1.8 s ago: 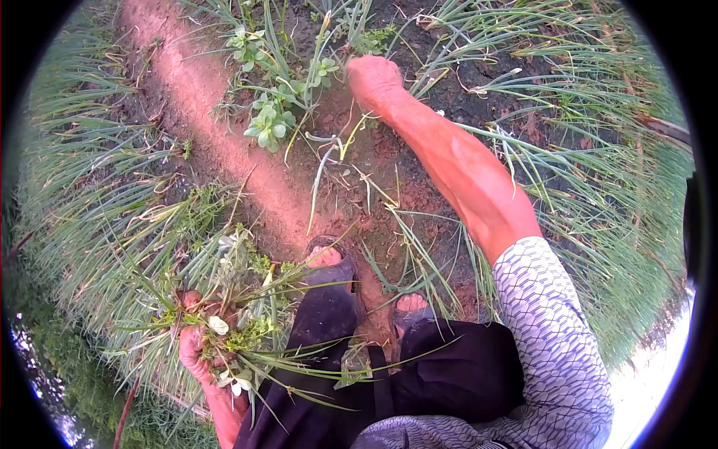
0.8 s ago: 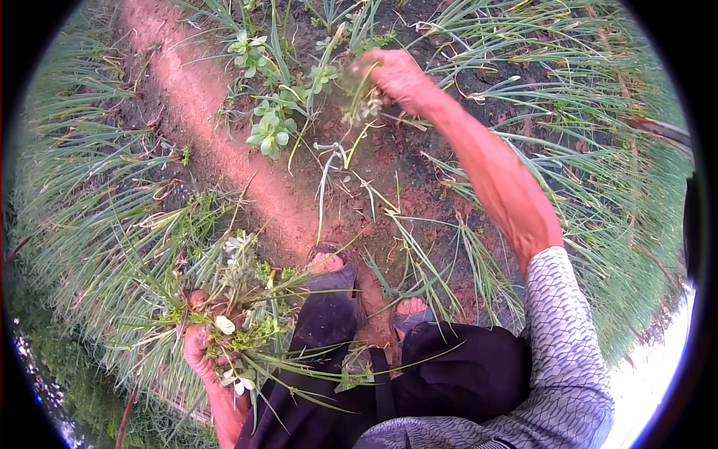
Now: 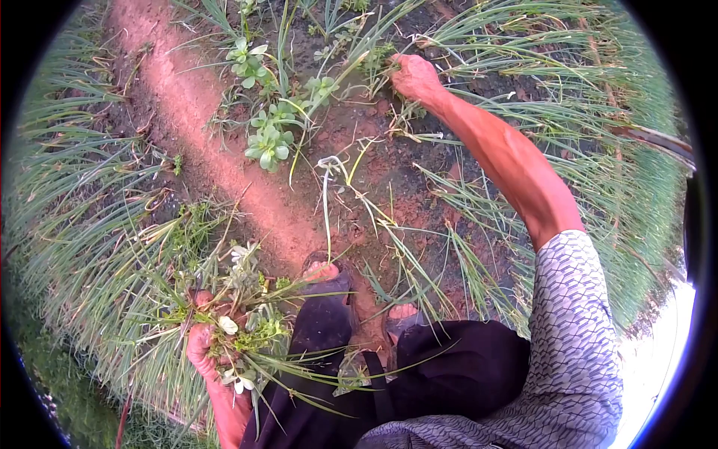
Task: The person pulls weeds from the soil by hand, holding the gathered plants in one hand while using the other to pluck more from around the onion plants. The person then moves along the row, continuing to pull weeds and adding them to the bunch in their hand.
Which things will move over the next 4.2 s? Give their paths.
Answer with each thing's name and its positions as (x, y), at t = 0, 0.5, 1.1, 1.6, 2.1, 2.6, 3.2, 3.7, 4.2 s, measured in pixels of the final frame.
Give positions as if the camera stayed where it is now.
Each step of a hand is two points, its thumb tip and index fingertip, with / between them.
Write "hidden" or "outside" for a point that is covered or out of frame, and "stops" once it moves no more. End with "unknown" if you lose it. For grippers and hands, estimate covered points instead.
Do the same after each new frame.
small feathery weed: (377, 62) (362, 65) (355, 67) (346, 34) (329, 35) (336, 33) (357, 55) (344, 55) (365, 33)
right hand: (393, 74)/(389, 67) (377, 67)/(367, 56) (371, 71)/(370, 63) (334, 47)/(344, 37) (332, 45)/(340, 37) (348, 44)/(348, 40) (361, 69)/(356, 52) (349, 65)/(351, 57) (368, 38)/(371, 32)

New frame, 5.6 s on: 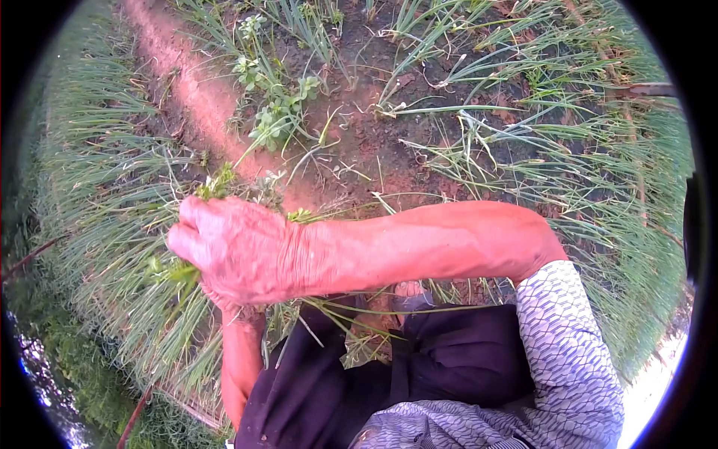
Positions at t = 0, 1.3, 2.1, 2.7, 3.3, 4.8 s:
bunch of mixed weeds: (224, 278) (211, 285) (215, 285) (213, 282) (209, 272) (187, 285)
bushy round-leaved weed: (275, 119) (258, 123) (271, 117) (290, 88) (273, 89) (150, 280)
left hand: (211, 252)/(218, 224) (188, 298)/(186, 283) (196, 309)/(193, 277) (194, 306)/(192, 273) (194, 294)/(190, 258) (172, 314)/(170, 269)
right hand: (211, 275)/(190, 244) (290, 119)/(287, 111) (296, 87)/(284, 87) (286, 90)/(288, 75) (289, 88)/(287, 85) (275, 64)/(276, 58)

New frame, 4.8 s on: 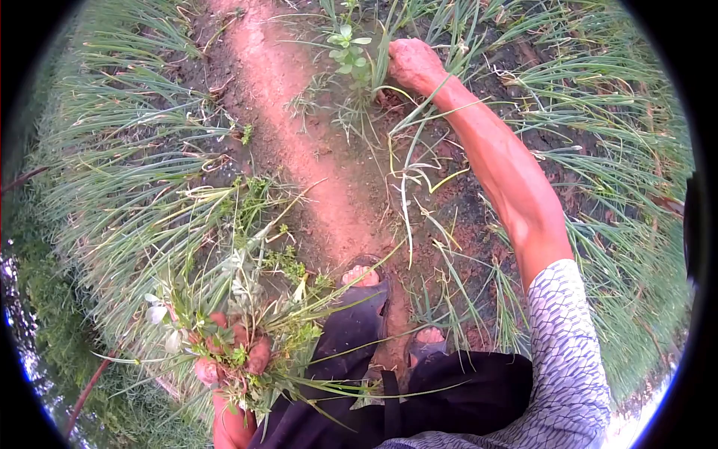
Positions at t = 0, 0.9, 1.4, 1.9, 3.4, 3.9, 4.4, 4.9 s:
bunch of mixed weeds: (236, 336) (240, 331) (239, 328) (237, 332) (218, 326) (222, 326) (220, 323) (211, 315)
bushy round-leaved weed: (179, 320) (177, 308) (178, 304) (179, 311) (165, 304) (170, 305) (171, 303) (166, 296)
tall round-leaved weed: (349, 49) (349, 51) (317, 66) (319, 102) (263, 53) (246, 117) (242, 122) (242, 123)
left hand: (211, 370)/(210, 307) (221, 369)/(227, 304) (216, 353)/(218, 295) (225, 348)/(222, 302) (210, 354)/(210, 296) (220, 356)/(215, 305) (207, 350)/(215, 295) (203, 344)/(200, 288)
right hand: (388, 61)/(388, 54) (376, 123)/(379, 112) (355, 94)/(351, 82) (347, 105)/(347, 100) (301, 77)/(296, 69) (293, 89)/(295, 85) (305, 88)/(317, 88) (301, 96)/(295, 88)

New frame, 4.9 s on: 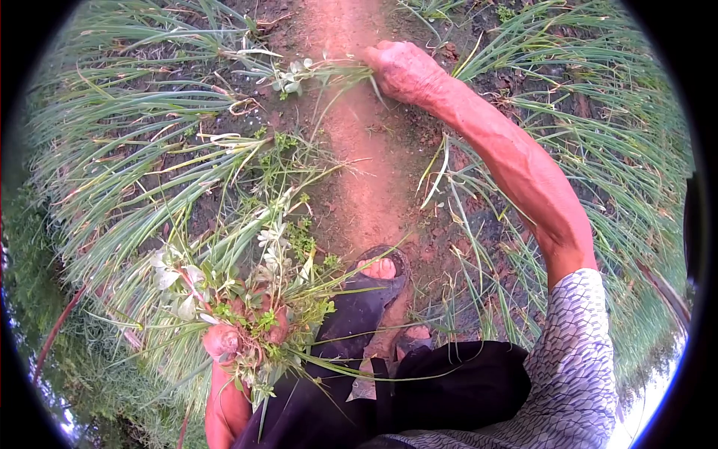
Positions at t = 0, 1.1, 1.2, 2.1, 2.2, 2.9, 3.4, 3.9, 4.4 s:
bunch of mixed weeds: (247, 312) (273, 314) (271, 309) (255, 302) (253, 300) (243, 297) (248, 298) (246, 296) (244, 304)
bushy round-leaved weed: (184, 281) (193, 276) (190, 272) (183, 267) (181, 266) (177, 265) (181, 265) (180, 265) (178, 277)
tall round-leaved weed: (300, 75) outside outside (474, 8) outside outside outside outside outside
left hand: (231, 346)/(235, 276) (247, 344)/(257, 282) (239, 337)/(249, 271) (230, 333)/(243, 272) (226, 330)/(238, 269) (226, 329)/(237, 269) (230, 325)/(242, 264) (221, 313)/(229, 257) (223, 313)/(234, 256)
right hand: (377, 69)/(372, 58) outside unknown

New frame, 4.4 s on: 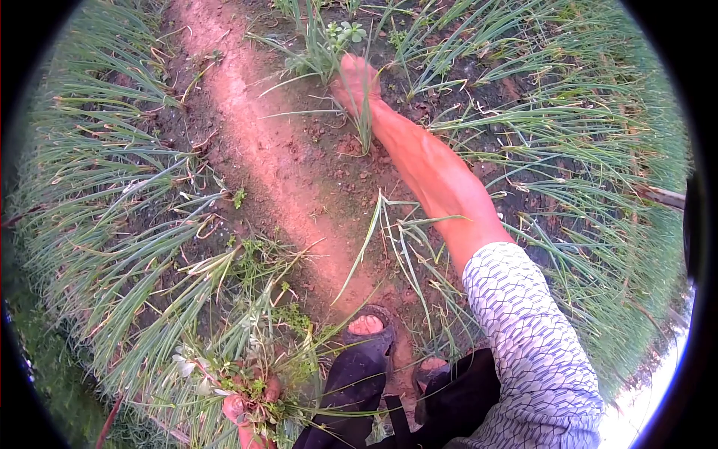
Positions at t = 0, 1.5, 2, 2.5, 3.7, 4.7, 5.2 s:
bunch of mixed weeds: (249, 381) (261, 380) (259, 378) (263, 374) (264, 374) (263, 375) (268, 378)
bushy round-leaved weed: (195, 369) (204, 367) (202, 367) (205, 364) (207, 363) stops
tall round-leaved weed: (312, 61) (427, 38) (431, 39) (472, 45) (419, 45) (426, 42) (466, 37)
left hand: (235, 389)/(233, 348) (254, 395)/(244, 348) (251, 397)/(240, 353) (250, 397)/(240, 351) (252, 390)/(247, 359) (248, 391)/(242, 355) (256, 396)/(247, 358)
right hand: (340, 72)/(345, 68) (448, 71)/(451, 64) (453, 70)/(454, 61) (456, 66)/(453, 60) (450, 71)/(445, 61) (439, 65)/(442, 61) (448, 53)/(454, 52)

